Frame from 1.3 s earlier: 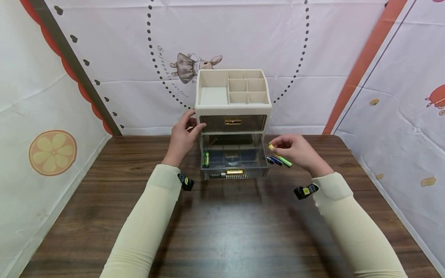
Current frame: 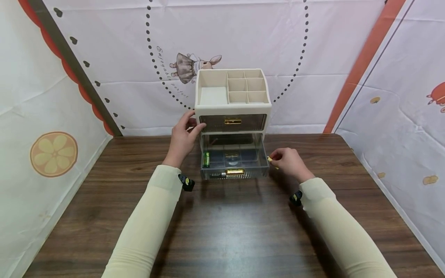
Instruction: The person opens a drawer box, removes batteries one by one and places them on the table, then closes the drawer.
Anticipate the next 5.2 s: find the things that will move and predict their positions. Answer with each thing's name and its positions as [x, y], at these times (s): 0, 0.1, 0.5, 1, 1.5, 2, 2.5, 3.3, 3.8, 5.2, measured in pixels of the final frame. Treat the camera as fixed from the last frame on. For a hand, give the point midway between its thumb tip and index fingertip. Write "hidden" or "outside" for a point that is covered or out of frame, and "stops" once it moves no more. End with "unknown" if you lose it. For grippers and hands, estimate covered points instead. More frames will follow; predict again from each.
yellow battery: [271, 161] [271, 162] [270, 164] [271, 166] [272, 168] stops
right hand: [268, 161] [268, 162] [269, 165] [269, 166] [268, 166] [269, 162] [270, 153] [257, 145] [240, 146] [214, 159]

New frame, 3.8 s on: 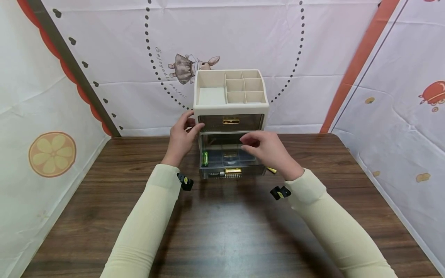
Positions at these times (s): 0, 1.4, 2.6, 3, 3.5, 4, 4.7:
black and silver battery: [216, 175] [216, 175] hidden [213, 165] [216, 161] [224, 154] [238, 145]
right hand: [238, 146] [213, 158] [210, 165] [210, 164] [213, 161] [222, 155] [236, 147]

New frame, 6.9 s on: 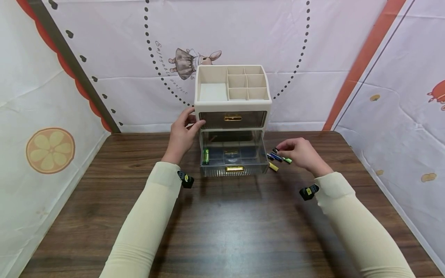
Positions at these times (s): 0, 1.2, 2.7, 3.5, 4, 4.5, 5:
black and silver battery: [276, 151] [277, 163] [279, 165] stops
right hand: [276, 152] [276, 162] [278, 162] [274, 148] [262, 143] [238, 145] [219, 150]

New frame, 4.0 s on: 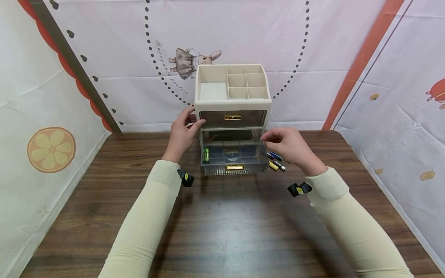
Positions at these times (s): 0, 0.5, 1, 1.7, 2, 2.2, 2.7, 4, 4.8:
green and black battery: [207, 155] [207, 155] [207, 155] [207, 157] [207, 157] [214, 157] [214, 159] [233, 148] [258, 143]
right hand: [262, 142] [238, 144] [219, 149] [208, 158] [208, 157] [210, 156] [213, 159] [232, 149] [258, 145]

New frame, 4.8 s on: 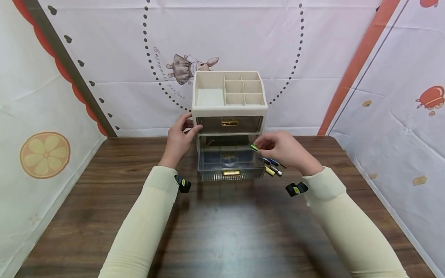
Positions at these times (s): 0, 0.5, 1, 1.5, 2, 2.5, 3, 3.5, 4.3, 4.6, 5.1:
green and black battery: [254, 148] [272, 147] [279, 152] [282, 160] [283, 165] [282, 168] [282, 168] [281, 168] hidden hidden hidden
right hand: [254, 149] [271, 149] [278, 154] [283, 161] [284, 166] [283, 168] [283, 170] [281, 167] [262, 169] [260, 171] [260, 161]

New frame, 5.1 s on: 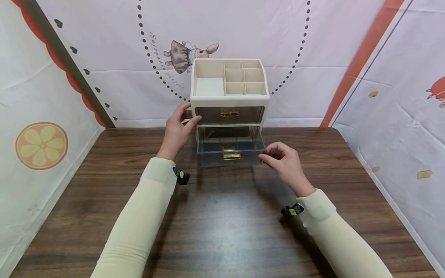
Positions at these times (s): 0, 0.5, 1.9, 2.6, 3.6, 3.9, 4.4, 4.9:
clear drawer with gold handle: [231, 148] [230, 139] [229, 133] stops
left hand: [195, 108] [195, 108] [195, 109] [195, 109] [192, 122] [193, 132] [204, 143] [213, 149]
right hand: [260, 155] [257, 139] [252, 128] stops

